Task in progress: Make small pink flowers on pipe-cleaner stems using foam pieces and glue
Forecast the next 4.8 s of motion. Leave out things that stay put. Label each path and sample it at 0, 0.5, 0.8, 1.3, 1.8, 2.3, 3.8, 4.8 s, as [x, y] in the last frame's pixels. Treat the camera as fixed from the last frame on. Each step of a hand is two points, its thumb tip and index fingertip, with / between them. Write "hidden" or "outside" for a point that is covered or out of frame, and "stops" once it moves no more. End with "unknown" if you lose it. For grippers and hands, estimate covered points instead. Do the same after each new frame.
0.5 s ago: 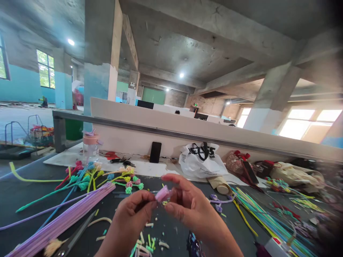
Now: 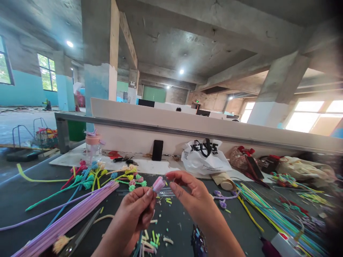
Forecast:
pink flower on blue pipe-cleaner stem: [158, 186] [163, 191] [163, 193] [158, 201] [157, 202] [150, 194] stops
left hand: [156, 189]/[153, 203] [160, 195]/[159, 205] [160, 198]/[157, 208] [156, 203]/[151, 216] [156, 204]/[149, 216] [151, 202]/[150, 208] [152, 199]/[151, 209] [152, 201]/[151, 214]
right hand: [172, 183]/[167, 178] [169, 182]/[163, 177] [168, 181]/[162, 182] [161, 187]/[156, 190] [158, 185]/[153, 191] [161, 182]/[156, 181] [159, 204]/[149, 182] [157, 201]/[147, 184]

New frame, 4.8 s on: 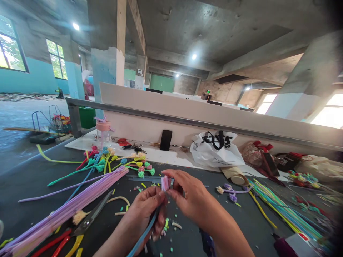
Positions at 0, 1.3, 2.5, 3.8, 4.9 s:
left hand: [166, 190]/[164, 202] [161, 193]/[163, 205] [162, 187]/[158, 197] [157, 188]/[156, 195] [162, 191]/[160, 193]
right hand: [171, 190]/[161, 173] [167, 190]/[170, 188] [161, 189]/[161, 169] [169, 187]/[163, 166] [162, 191]/[163, 176]

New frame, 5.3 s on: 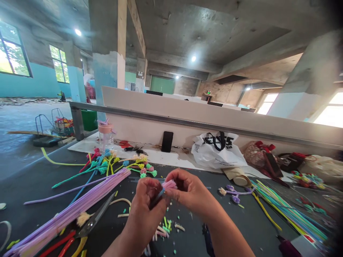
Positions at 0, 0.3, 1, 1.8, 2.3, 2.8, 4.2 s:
pink flower on blue pipe-cleaner stem: [168, 186] [169, 188] [170, 186] [169, 193] [169, 190] [174, 191] [183, 208]
left hand: [171, 194]/[159, 187] [166, 196]/[165, 193] [162, 195]/[165, 193] [165, 193]/[166, 192] [168, 192]/[163, 194] [171, 195]/[168, 201] [177, 209]/[175, 213]
right hand: [165, 191]/[166, 185] [165, 193]/[166, 187] [162, 190]/[166, 189] [168, 204]/[165, 188] [170, 198]/[167, 188] [176, 192]/[178, 186] [187, 215]/[186, 198]

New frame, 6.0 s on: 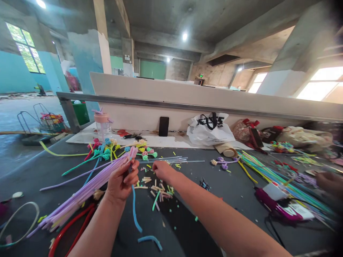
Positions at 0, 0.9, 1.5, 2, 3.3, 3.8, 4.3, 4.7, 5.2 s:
pink flower on blue pipe-cleaner stem: [132, 155] [150, 162] [161, 167] [166, 171] [162, 166] [167, 173] [174, 177] [178, 180] [171, 171]
blue hot glue gun: [205, 186] [205, 186] [205, 186] [205, 186] [205, 186] [212, 200] [211, 212] [208, 214] [204, 213]
left hand: [132, 162]/[132, 163] [148, 169]/[147, 170] [158, 173]/[156, 175] [165, 176]/[162, 180] [161, 175]/[160, 179] [166, 181]/[164, 183] [174, 183]/[170, 190] [177, 185]/[172, 193] [174, 182]/[173, 184]
right hand: [151, 172]/[151, 167] [167, 196]/[161, 194] [168, 188]/[164, 188] [170, 185]/[168, 183] [189, 176]/[186, 177] [231, 218]/[217, 194] [208, 228]/[202, 216] [202, 221]/[199, 215] [201, 222]/[197, 210]

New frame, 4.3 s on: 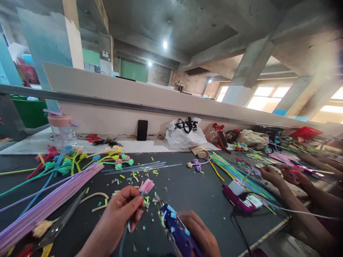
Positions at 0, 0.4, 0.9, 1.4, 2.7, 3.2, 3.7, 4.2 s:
pink flower on blue pipe-cleaner stem: [146, 188] [150, 191] [143, 182] [138, 183] [149, 191] stops
blue hot glue gun: [178, 231] [179, 232] [177, 231] [170, 231] [176, 231] [176, 231] [174, 231] [173, 234]
left hand: [146, 195]/[141, 205] [149, 197]/[143, 208] [145, 195]/[144, 197] [145, 200]/[141, 200] [148, 198]/[144, 207] [147, 198]/[143, 208] [146, 200]/[146, 208] [146, 201]/[146, 207]
right hand: [179, 243]/[174, 229] [175, 234]/[172, 227] [174, 235]/[170, 222] [168, 236]/[165, 227] [175, 239]/[169, 223] [174, 237]/[169, 225] [170, 235]/[168, 229] [172, 241]/[170, 237]

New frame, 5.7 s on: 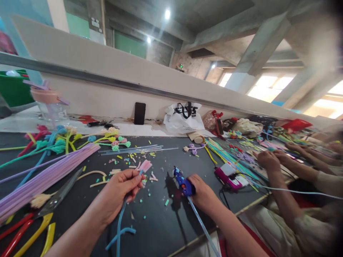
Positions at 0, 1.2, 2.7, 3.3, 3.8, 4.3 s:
pink flower on blue pipe-cleaner stem: [144, 168] [135, 159] [147, 167] [146, 171] stops
blue hot glue gun: [184, 185] [198, 184] stops
left hand: [145, 175]/[143, 182] [132, 171]/[134, 172] [145, 173]/[144, 181] [144, 177]/[143, 185] stops
right hand: [188, 191]/[186, 186] [157, 175]/[156, 176] [156, 165]/[154, 169] [152, 168]/[152, 170] stops

